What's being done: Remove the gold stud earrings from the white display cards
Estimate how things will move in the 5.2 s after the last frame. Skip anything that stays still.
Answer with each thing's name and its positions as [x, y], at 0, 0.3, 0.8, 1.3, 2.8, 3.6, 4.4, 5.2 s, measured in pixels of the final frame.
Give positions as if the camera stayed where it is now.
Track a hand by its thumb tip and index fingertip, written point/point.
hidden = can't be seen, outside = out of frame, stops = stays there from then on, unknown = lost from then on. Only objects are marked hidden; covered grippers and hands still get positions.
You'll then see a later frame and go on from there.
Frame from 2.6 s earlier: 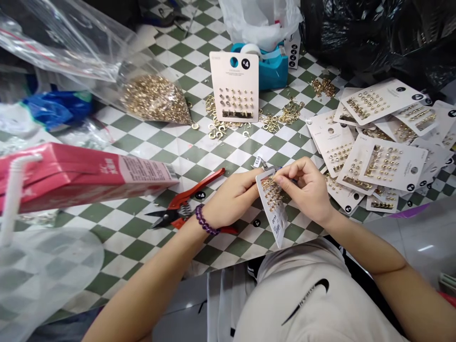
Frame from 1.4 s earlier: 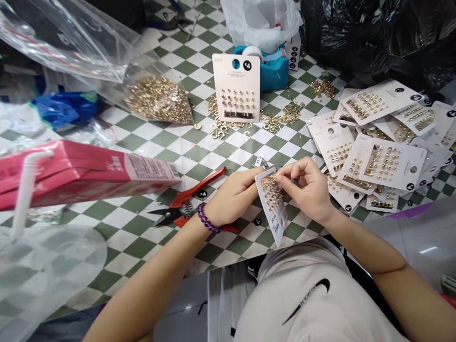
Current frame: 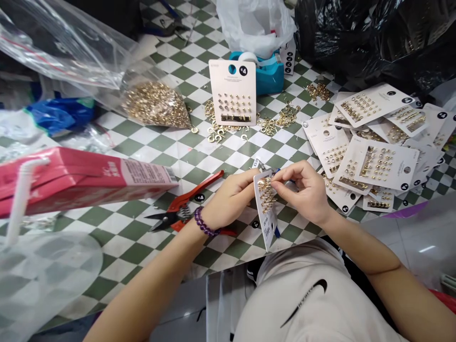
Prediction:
white display card with gold earrings: [266, 207] [266, 208] [268, 207] [278, 200] [269, 207] stops
left hand: [268, 182]/[262, 195] [270, 183]/[261, 196] [269, 179]/[259, 196] [272, 181]/[265, 185] [268, 180]/[264, 195] [267, 180]/[257, 195] stops
right hand: [275, 185]/[284, 179] [274, 185]/[285, 184] [269, 185]/[277, 183] [274, 181]/[282, 176] [271, 179]/[282, 174] [272, 180]/[280, 177] [272, 178]/[280, 174] [272, 186]/[276, 184]

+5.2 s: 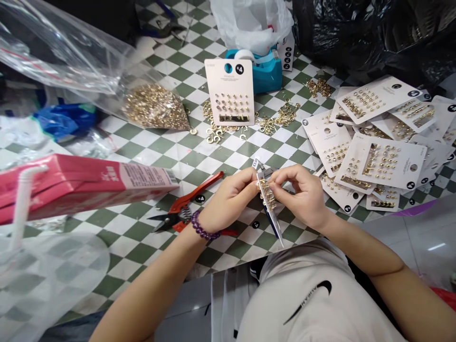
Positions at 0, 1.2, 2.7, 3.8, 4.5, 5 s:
left hand: [264, 181]/[253, 194] [265, 182]/[255, 195] [269, 180]/[261, 182] [269, 181]/[262, 187] [268, 180]/[260, 187] [266, 180]/[258, 190]
right hand: [271, 187]/[274, 185] [268, 186]/[281, 189] [277, 177]/[272, 176] [276, 180]/[275, 158] [274, 182]/[278, 162] [273, 184]/[284, 167]

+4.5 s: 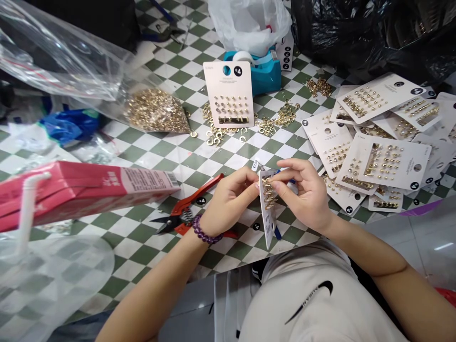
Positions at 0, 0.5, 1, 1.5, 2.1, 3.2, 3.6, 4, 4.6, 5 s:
right hand: [274, 184]/[277, 164] [273, 186]/[283, 170] [273, 187]/[280, 179] [274, 189]/[284, 162] [273, 188]/[283, 171] [272, 189]/[277, 178] [275, 189]/[279, 168] [273, 188]/[281, 183] [274, 187]/[279, 177] [274, 187]/[276, 179]

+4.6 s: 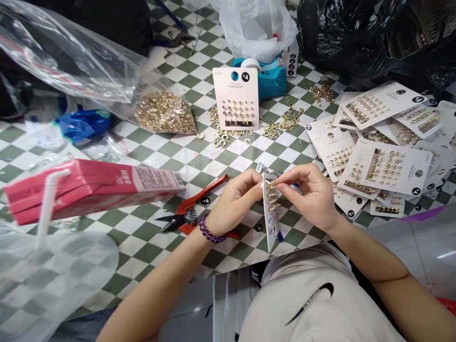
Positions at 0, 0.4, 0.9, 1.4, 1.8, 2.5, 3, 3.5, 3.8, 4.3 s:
right hand: [278, 189]/[283, 180] [277, 189]/[280, 182] [280, 187]/[282, 181] [282, 187]/[280, 179] [276, 187]/[283, 176] [278, 189]/[282, 182] [277, 189]/[285, 183] [278, 192]/[289, 189] [277, 194]/[290, 198] [276, 193]/[281, 193]

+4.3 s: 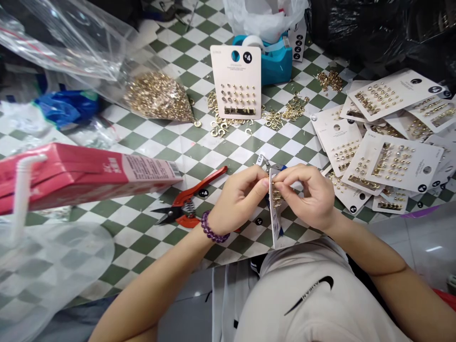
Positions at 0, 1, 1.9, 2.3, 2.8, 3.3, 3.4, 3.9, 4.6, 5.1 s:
left hand: [273, 179]/[266, 192] [275, 183]/[264, 201] [274, 180]/[264, 198] [277, 179]/[263, 198] [268, 176]/[260, 195] [269, 176]/[259, 196] [266, 173]/[259, 193] [265, 179]/[254, 200] [265, 180]/[255, 204] [266, 181]/[256, 205]
right hand: [279, 187]/[285, 187] [281, 186]/[282, 188] [278, 187]/[280, 189] [276, 187]/[277, 190] [276, 184]/[274, 185] [277, 186]/[276, 186] [278, 185]/[277, 185] [272, 186]/[272, 187] [272, 186]/[275, 189] [277, 186]/[278, 187]

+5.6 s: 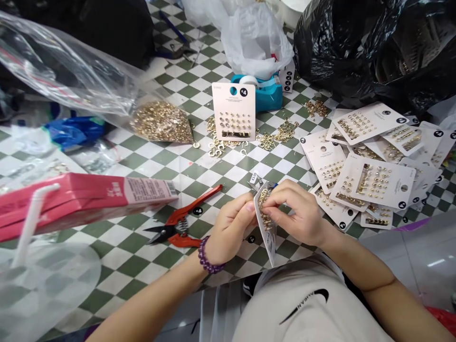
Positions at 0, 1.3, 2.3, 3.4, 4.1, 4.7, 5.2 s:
white display card with gold earrings: [266, 220] [255, 197] [368, 167] stops
right hand: [265, 209]/[267, 211] [285, 220]/[282, 219] [280, 43]/[274, 49] [363, 75]/[367, 58] [387, 57]/[380, 53] [362, 96]/[359, 82] outside

